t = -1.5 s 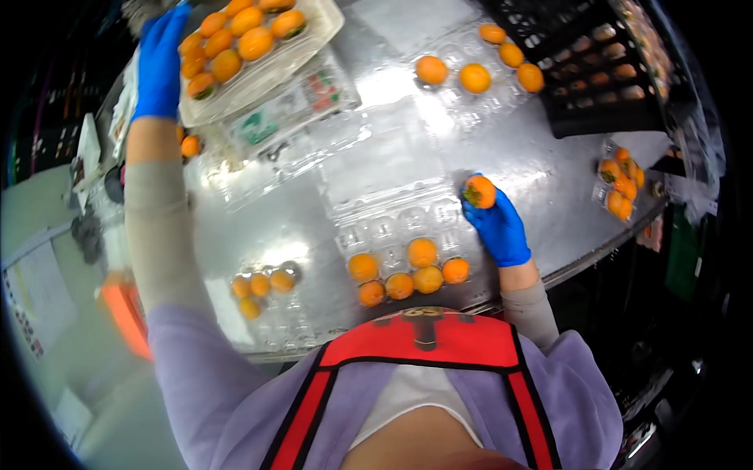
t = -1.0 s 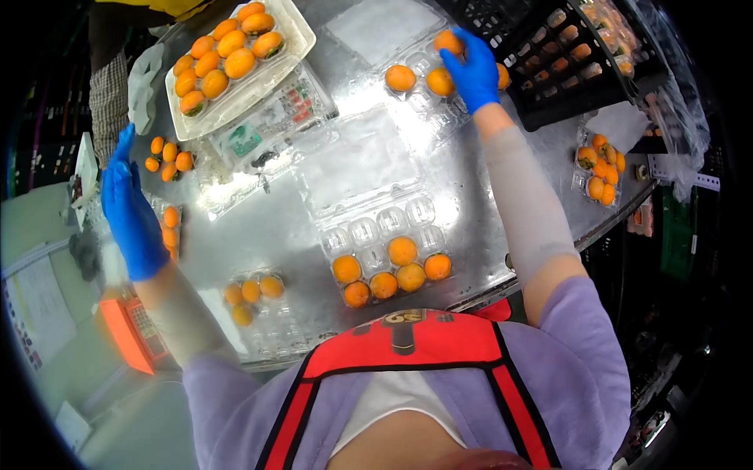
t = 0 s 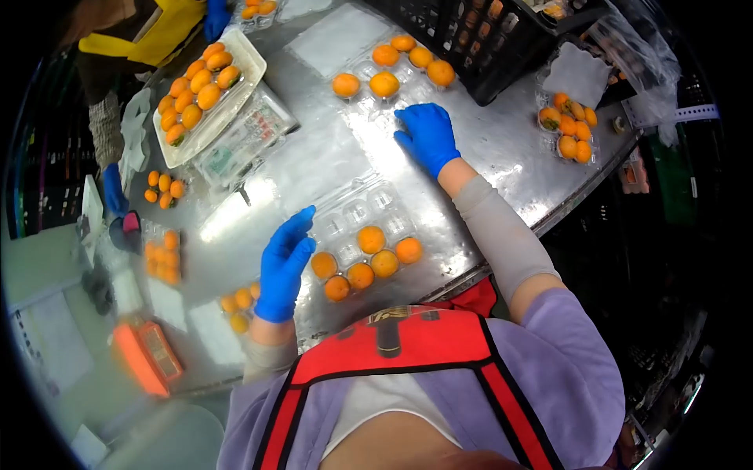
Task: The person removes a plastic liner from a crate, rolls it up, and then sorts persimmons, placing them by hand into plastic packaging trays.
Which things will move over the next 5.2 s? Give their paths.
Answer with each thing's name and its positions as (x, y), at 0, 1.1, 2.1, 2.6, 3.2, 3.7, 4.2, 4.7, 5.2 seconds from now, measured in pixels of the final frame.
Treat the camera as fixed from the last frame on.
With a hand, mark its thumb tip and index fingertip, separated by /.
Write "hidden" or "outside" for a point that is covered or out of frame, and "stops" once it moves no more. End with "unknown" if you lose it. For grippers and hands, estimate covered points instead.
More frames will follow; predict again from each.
yellow-orange persimmon: (420, 56) (432, 86) (431, 91) (435, 98) (435, 98) (437, 98) (335, 190) (158, 157) (152, 109)
left hand: (310, 245)/(306, 215) (336, 253)/(331, 228) (349, 257)/(343, 232) (345, 253)/(340, 229) (346, 255)/(341, 231) (352, 256)/(346, 232) (339, 218)/(317, 173) (166, 154)/(152, 150) (157, 107)/(149, 100)
right hand: (398, 133)/(398, 116) (425, 95)/(438, 82) (429, 80)/(434, 68) (419, 81)/(420, 64) (440, 76)/(437, 66) (438, 104)/(444, 89) (342, 203)/(332, 174) (367, 184)/(354, 155) (409, 175)/(398, 153)

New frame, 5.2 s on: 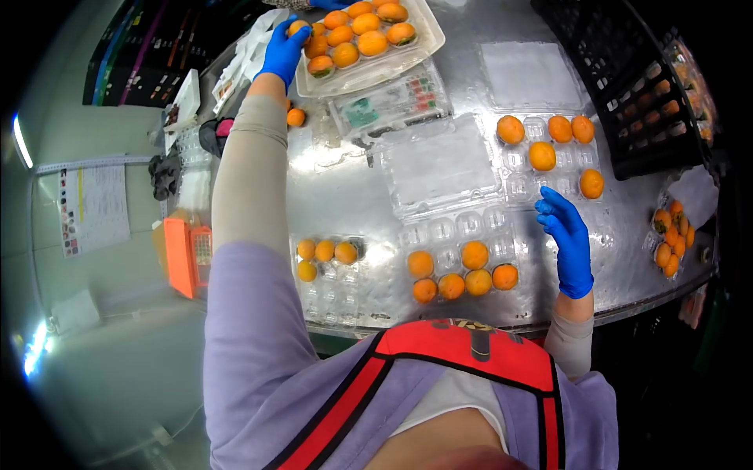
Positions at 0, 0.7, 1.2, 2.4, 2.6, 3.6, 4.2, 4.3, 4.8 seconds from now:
yellow-orange persimmon: (299, 29) (318, 26) (320, 25) hidden hidden hidden hidden hidden hidden
orange persimmon: (315, 47) (297, 53) (277, 60) (587, 154) stops
left hand: (307, 30)/(297, 20) (317, 48)/(312, 14) (270, 69)/(259, 37) (473, 251)/(469, 206) (470, 255)/(464, 210) (436, 237)/(434, 196) (430, 230)/(433, 198) (434, 234)/(438, 201) (449, 249)/(452, 211)
right hand: (547, 221)/(545, 194) (537, 221)/(532, 197) (530, 222)/(527, 197) (587, 165)/(597, 149) stops

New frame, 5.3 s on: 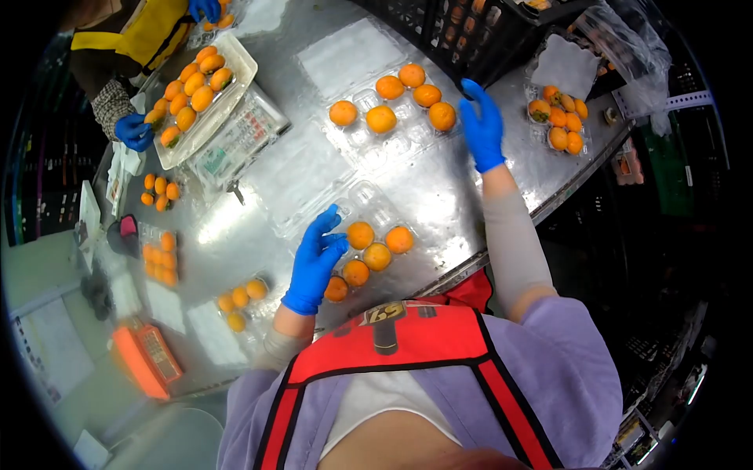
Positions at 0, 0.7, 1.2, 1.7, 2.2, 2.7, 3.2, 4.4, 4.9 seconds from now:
pale orange persimmon: (566, 102) (566, 102) (566, 102) (532, 136) (460, 137) (227, 124) (150, 140) (140, 136) (150, 87)
persimmon with green calyx: (539, 110) (539, 110) (485, 140) stops
left hand: (343, 246)/(335, 214) (358, 248)/(349, 217) (362, 250)/(354, 219) (360, 251)/(350, 217) (396, 207)/(378, 157) (229, 132)/(242, 113) (177, 134)/(153, 123) (153, 124)/(146, 127) (157, 129)/(159, 117)
right hand: (462, 103)/(469, 85) (480, 188)/(484, 172) (489, 156)/(500, 138) (527, 142)/(538, 129) (452, 150)/(469, 110) (378, 185)/(382, 134) (393, 198)/(392, 158) (395, 212)/(390, 181) (437, 191)/(438, 167)

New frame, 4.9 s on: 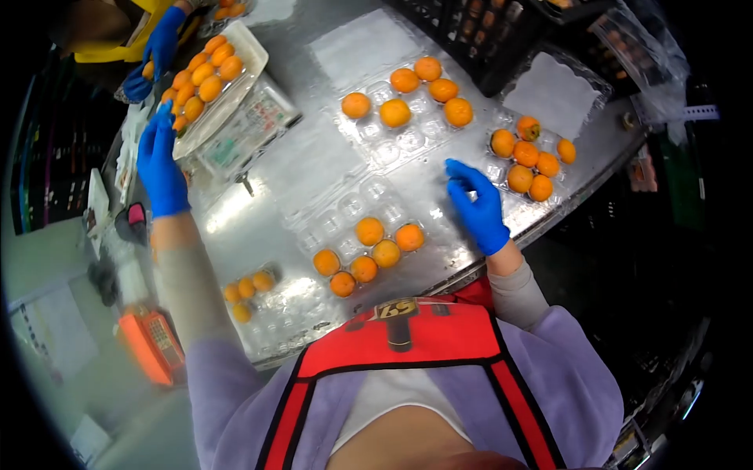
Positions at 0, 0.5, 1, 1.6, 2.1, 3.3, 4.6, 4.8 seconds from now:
orange persimmon: (442, 89) (442, 89) (442, 89) (442, 89) (442, 89) (443, 89) (506, 118) (507, 119)
left hand: (163, 120)/(166, 109) (226, 212)/(226, 194) (253, 221)/(252, 203) (271, 222)/(269, 203) (277, 221)/(278, 202) (300, 225)/(298, 205) (300, 230)/(301, 213) (308, 225)/(306, 206)
right hand: (450, 189)/(452, 165) (580, 108)/(597, 90) (563, 95)/(574, 77) (534, 131)/(542, 111) (528, 130)/(534, 116) (444, 101)/(455, 78) (507, 120)/(509, 107) (485, 113)/(489, 93)

